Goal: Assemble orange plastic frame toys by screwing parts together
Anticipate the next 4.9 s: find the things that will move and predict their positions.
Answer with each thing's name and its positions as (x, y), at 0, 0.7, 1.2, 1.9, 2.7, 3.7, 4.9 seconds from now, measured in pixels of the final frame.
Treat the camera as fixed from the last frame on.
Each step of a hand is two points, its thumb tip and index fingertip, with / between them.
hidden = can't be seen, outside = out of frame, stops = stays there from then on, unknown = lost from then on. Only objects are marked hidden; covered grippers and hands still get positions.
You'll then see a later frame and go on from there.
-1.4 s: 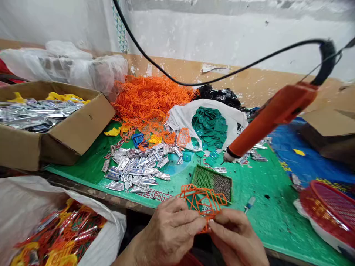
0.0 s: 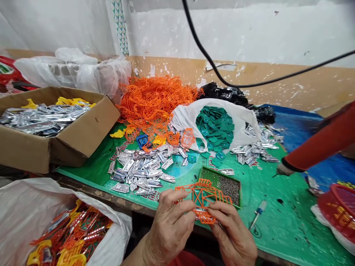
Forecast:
orange plastic toy frame assembly: (203, 199) (203, 199) (203, 198) (203, 200) (205, 203) (196, 208) (186, 204)
orange electric screwdriver: (322, 144) (322, 144) (322, 144) (322, 144) (322, 144) (322, 144) (254, 138)
left hand: (190, 213)/(198, 219) (192, 213)/(200, 220) (193, 213)/(199, 218) (192, 214)/(202, 211) (199, 219)/(205, 228) (201, 215)/(197, 231) (196, 198)/(196, 205)
right hand: (213, 221)/(207, 212) (214, 220)/(208, 213) (212, 218)/(207, 212) (209, 217)/(206, 212) (208, 219)/(209, 219) (200, 209)/(197, 220) (231, 137)/(238, 138)

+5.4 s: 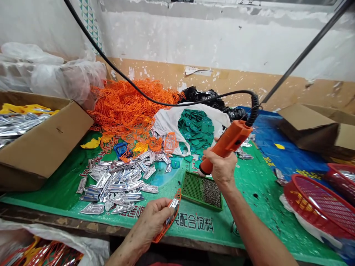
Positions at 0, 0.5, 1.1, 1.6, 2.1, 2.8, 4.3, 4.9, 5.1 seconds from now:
orange plastic toy frame assembly: (169, 217) (169, 217) (170, 219) (170, 220) (170, 220) (171, 223) (169, 229) (171, 215) (167, 214)
orange electric screwdriver: (226, 146) (225, 147) (225, 148) (226, 149) (240, 145) hidden (239, 184) (274, 111) (264, 122)
left hand: (179, 208)/(179, 213) (180, 208)/(183, 215) (180, 209)/(184, 215) (182, 211)/(186, 214) (180, 211)/(185, 213) (179, 214)/(183, 217) (182, 217)/(183, 218) (175, 207)/(177, 207) (169, 212)/(173, 205)
right hand: (204, 150)/(214, 140) (204, 151)/(213, 141) (204, 152)/(213, 140) (204, 152)/(212, 142) (213, 151)/(222, 137) (204, 178)/(212, 150) (195, 187)/(200, 159) (231, 119)/(246, 115) (227, 128)/(239, 121)

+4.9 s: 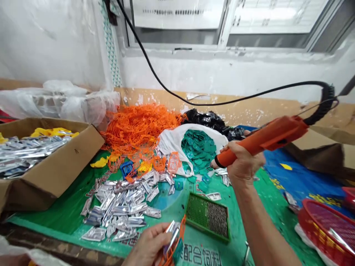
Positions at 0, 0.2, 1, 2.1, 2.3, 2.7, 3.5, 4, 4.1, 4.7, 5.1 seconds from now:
orange electric screwdriver: (260, 140) (254, 149) (233, 170) (231, 170) (230, 170) (231, 171) (231, 170) (230, 170) (236, 168) (245, 195) (241, 195)
left hand: (179, 232)/(181, 234) (172, 239)/(176, 230) (178, 240)/(179, 235) (170, 264)/outside (171, 258)/(180, 251) (172, 254)/(180, 239) (172, 243)/(179, 233) (178, 244)/(187, 234) (179, 249)/(187, 236) (181, 242)/(187, 234) (178, 243)/(185, 234)
right hand: (229, 142)/(242, 138) (226, 150)/(237, 143) (212, 173)/(216, 172) (211, 172)/(216, 170) (210, 173)/(214, 171) (211, 173)/(215, 173) (210, 173)/(215, 171) (210, 172)/(216, 165) (214, 170)/(222, 161) (212, 208)/(220, 184) (207, 208)/(215, 178)

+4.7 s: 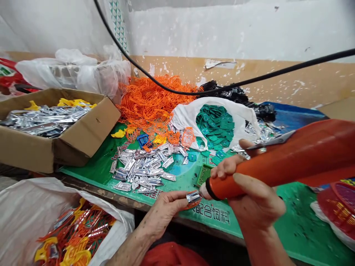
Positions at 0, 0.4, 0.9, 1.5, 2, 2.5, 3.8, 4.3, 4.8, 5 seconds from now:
orange plastic toy frame assembly: (190, 202) (189, 201) (188, 201) (189, 202) (186, 200) (183, 197) (185, 197) (186, 199) (186, 202) (187, 202)
orange electric screwdriver: (280, 163) (272, 164) (272, 162) (264, 155) (262, 157) (269, 157) (262, 156) (261, 160) (262, 164) (264, 166)
left hand: (196, 200)/(201, 195) (193, 201)/(199, 195) (189, 197)/(192, 191) (193, 195)/(198, 197) (190, 198)/(195, 203) (191, 199)/(191, 189) (190, 205)/(196, 198) (191, 204)/(196, 195) (191, 205)/(196, 200) (191, 206)/(196, 201)
right hand: (236, 173)/(247, 152) (229, 174)/(240, 147) (227, 171)/(239, 147) (224, 166)/(230, 145) (222, 171)/(230, 144) (221, 170)/(229, 148) (215, 168)/(224, 145) (213, 171)/(221, 153) (210, 175)/(220, 158) (211, 176)/(222, 151)

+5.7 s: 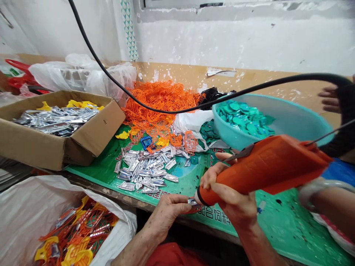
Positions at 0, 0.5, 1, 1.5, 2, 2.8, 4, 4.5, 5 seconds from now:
orange plastic toy frame assembly: (191, 205) (192, 203) (194, 204) (194, 205) (193, 206) (190, 204) (195, 208) (193, 206) (199, 200)
orange electric screwdriver: (261, 171) (264, 164) (265, 167) (266, 167) (271, 176) (279, 191) (298, 152) (315, 141) (315, 141)
left hand: (196, 208)/(201, 203) (200, 207)/(204, 201) (200, 209)/(204, 200) (200, 210)/(205, 203) (203, 211)/(207, 209) (202, 212)/(205, 208) (188, 211)/(186, 211) (194, 225)/(197, 222) (188, 219)/(203, 224)
right hand: (211, 180)/(220, 153) (222, 177)/(228, 148) (226, 179)/(236, 151) (225, 181)/(234, 152) (218, 188)/(226, 161) (220, 195)/(233, 170) (263, 152)/(277, 146) (197, 223)/(191, 205) (211, 208)/(206, 213)

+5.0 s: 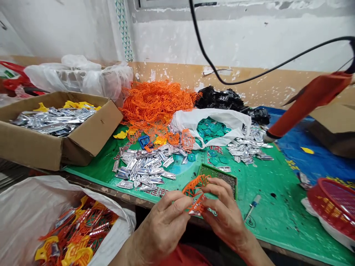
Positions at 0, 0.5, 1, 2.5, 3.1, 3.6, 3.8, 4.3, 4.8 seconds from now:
orange plastic toy frame assembly: (195, 195) (196, 196) (193, 198) (188, 255) (182, 254) (182, 206) (175, 197) (162, 188) (165, 192)
left hand: (184, 212)/(198, 217) (188, 220)/(200, 222) (189, 210)/(195, 212) (181, 237)/(185, 234) (185, 264)/(192, 250) (180, 206)/(182, 204) (169, 196)/(171, 195) (159, 186)/(163, 191) (167, 184)/(172, 189)
right hand: (207, 202)/(202, 207) (208, 207)/(203, 208) (202, 208)/(197, 201) outside/(183, 244) (183, 261)/(181, 245) (197, 198)/(195, 195) (189, 171)/(187, 173) (172, 161)/(167, 163) (176, 186)/(171, 185)

